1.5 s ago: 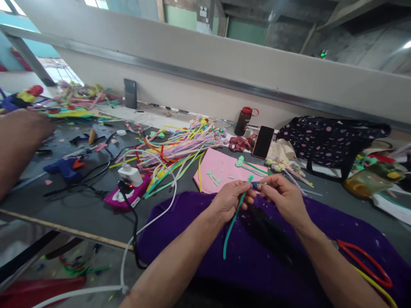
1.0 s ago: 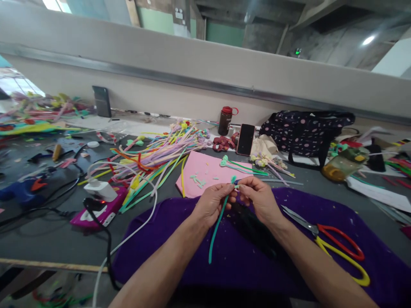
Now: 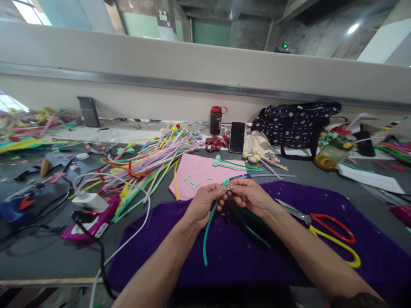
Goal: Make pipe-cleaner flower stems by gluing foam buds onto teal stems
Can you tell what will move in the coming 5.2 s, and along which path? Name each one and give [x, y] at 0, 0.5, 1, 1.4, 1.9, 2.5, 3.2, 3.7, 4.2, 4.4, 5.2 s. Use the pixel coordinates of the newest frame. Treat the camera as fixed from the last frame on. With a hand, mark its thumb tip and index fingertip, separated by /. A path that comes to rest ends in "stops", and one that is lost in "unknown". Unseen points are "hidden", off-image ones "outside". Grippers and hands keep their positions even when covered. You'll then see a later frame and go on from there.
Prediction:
blue hot glue gun: [247, 177] [247, 177] [247, 177] [247, 177] [240, 180] [257, 164] [251, 175] [251, 182] [254, 182] [253, 182] [249, 184]
left hand: [227, 189]/[225, 195] [229, 192]/[226, 198] [226, 188]/[225, 193] [220, 185]/[219, 192] [220, 185]/[218, 193] [218, 184]/[217, 192] [211, 181]/[213, 187] [214, 183]/[215, 189] stops
right hand: [230, 188]/[229, 190] [233, 191]/[233, 193] [243, 176]/[237, 179] [245, 180]/[250, 183] [244, 188]/[254, 189] [253, 169]/[249, 171] [247, 190]/[242, 192] [249, 197]/[245, 201] [251, 199]/[247, 204] [250, 199]/[247, 204] [247, 200]/[246, 205]

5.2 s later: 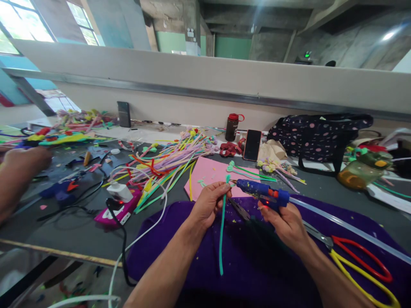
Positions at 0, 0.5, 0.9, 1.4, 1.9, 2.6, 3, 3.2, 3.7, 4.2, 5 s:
teal pipe-cleaner stem with bud: [222, 224] [222, 224] [221, 223] [223, 224] [223, 229] [227, 236] [228, 236] [227, 236] [216, 245] [210, 238] [210, 240]
blue hot glue gun: [265, 192] [266, 192] [277, 181] [256, 185] [252, 186] stops
small mint-green snippet: hidden hidden hidden hidden [239, 192] [244, 194] [245, 199] [246, 200] [255, 197] hidden hidden
left hand: [231, 186]/[230, 194] [231, 186]/[231, 195] [229, 185]/[229, 194] [232, 187]/[231, 195] [237, 191]/[234, 201] [240, 194]/[238, 204] [245, 197]/[241, 206] [245, 199]/[242, 207] [246, 206]/[248, 213] [248, 213]/[250, 221] [247, 216]/[249, 224]
right hand: [262, 208]/[260, 214] [264, 208]/[262, 214] [277, 190]/[267, 194] [259, 191]/[256, 194] [255, 194]/[251, 189] [252, 198]/[251, 202] [251, 203]/[249, 203] [252, 203]/[249, 205] [263, 196]/[259, 198] [259, 203]/[255, 207] [258, 208]/[256, 213]

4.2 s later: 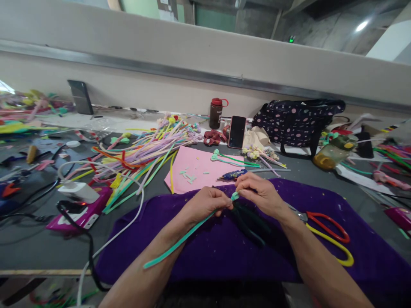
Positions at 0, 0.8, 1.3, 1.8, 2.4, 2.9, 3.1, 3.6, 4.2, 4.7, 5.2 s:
teal pipe-cleaner stem with bud: [191, 233] [191, 235] [191, 232] [197, 227] [201, 231] [200, 231] [199, 233] [199, 234] [199, 233] [230, 192] [234, 193]
left hand: [231, 202]/[233, 210] [230, 205]/[232, 213] [230, 201]/[232, 208] [230, 190]/[231, 198] [232, 190]/[231, 202] [230, 187]/[232, 199] [229, 186]/[233, 199] [230, 188]/[233, 201] [232, 189]/[225, 210] [232, 194]/[227, 197] [231, 197]/[230, 201]
right hand: [241, 191]/[238, 196] [240, 196]/[238, 201] [244, 190]/[235, 190] [240, 195]/[233, 183] [243, 187]/[233, 188] [240, 188]/[234, 194] [240, 189]/[234, 196] [238, 191]/[233, 198] [230, 198]/[228, 194] [233, 197]/[231, 196] [238, 198]/[229, 187]

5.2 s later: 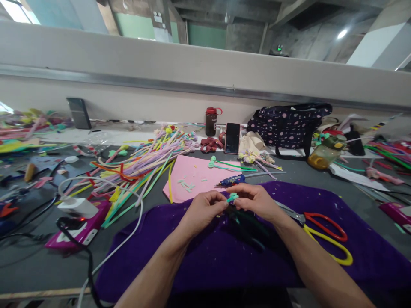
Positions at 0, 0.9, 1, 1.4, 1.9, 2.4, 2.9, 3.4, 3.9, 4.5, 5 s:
teal pipe-cleaner stem with bud: [231, 199] [233, 204] [233, 204] [234, 205] [234, 204] [230, 195] [210, 209] [201, 223] [203, 229] stops
left hand: [228, 203]/[228, 207] [230, 207]/[230, 212] [230, 208]/[230, 212] [230, 206]/[229, 211] [229, 203]/[228, 209] [228, 198]/[226, 204] [220, 191]/[223, 199] [216, 190]/[220, 195] [223, 197]/[226, 203] [227, 199]/[228, 207] [227, 200]/[229, 207]
right hand: [235, 204]/[226, 194] [236, 198]/[231, 200] [236, 199]/[232, 202] [236, 200]/[232, 203] [236, 197]/[233, 202] [242, 186]/[230, 188] [241, 186]/[242, 192] [232, 195]/[233, 201] [236, 197]/[234, 195] [237, 200]/[236, 197] [238, 201]/[233, 193]

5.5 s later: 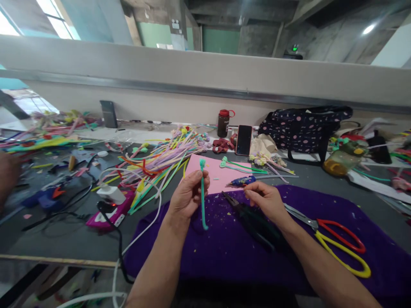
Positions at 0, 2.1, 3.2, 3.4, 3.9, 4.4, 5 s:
teal pipe-cleaner stem with bud: [203, 197] [178, 204] [224, 222] [226, 221] [225, 222] [221, 222] [220, 223]
left hand: [203, 173]/[207, 175] [181, 166]/[183, 168] [228, 183]/[227, 192] [229, 185]/[229, 193] [232, 185]/[229, 195] [233, 188]/[228, 195] [234, 190]/[229, 198]
right hand: [247, 192]/[246, 193] [198, 177]/[198, 176] [235, 184]/[234, 182] [233, 185]/[233, 185] [234, 186]/[233, 188] [237, 189]/[236, 193] [238, 190]/[237, 194]

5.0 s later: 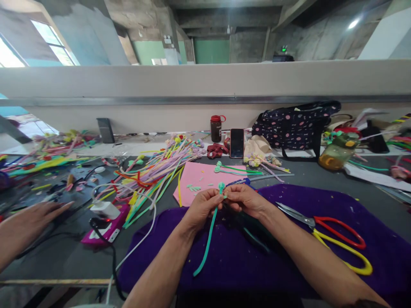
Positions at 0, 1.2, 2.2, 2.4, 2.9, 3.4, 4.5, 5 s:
teal pipe-cleaner stem with bud: [211, 230] [207, 226] [204, 226] [205, 226] [204, 228] [211, 222] stops
blue hot glue gun: [243, 181] [243, 181] [255, 168] [256, 170] [245, 177] [243, 179] stops
small mint-green snippet: [222, 193] [216, 189] [212, 191] [213, 192] [211, 189] hidden hidden hidden
left hand: [224, 196]/[220, 204] [216, 190]/[216, 200] [212, 188]/[212, 199] [213, 190]/[213, 200] [211, 188]/[212, 201] [212, 187]/[213, 196] stops
right hand: [227, 195]/[228, 199] [244, 176]/[244, 180] [253, 174]/[251, 176] [254, 176]/[248, 177] [244, 190]/[238, 191] [243, 192]/[239, 200] [242, 194]/[245, 207] [243, 193]/[245, 207]

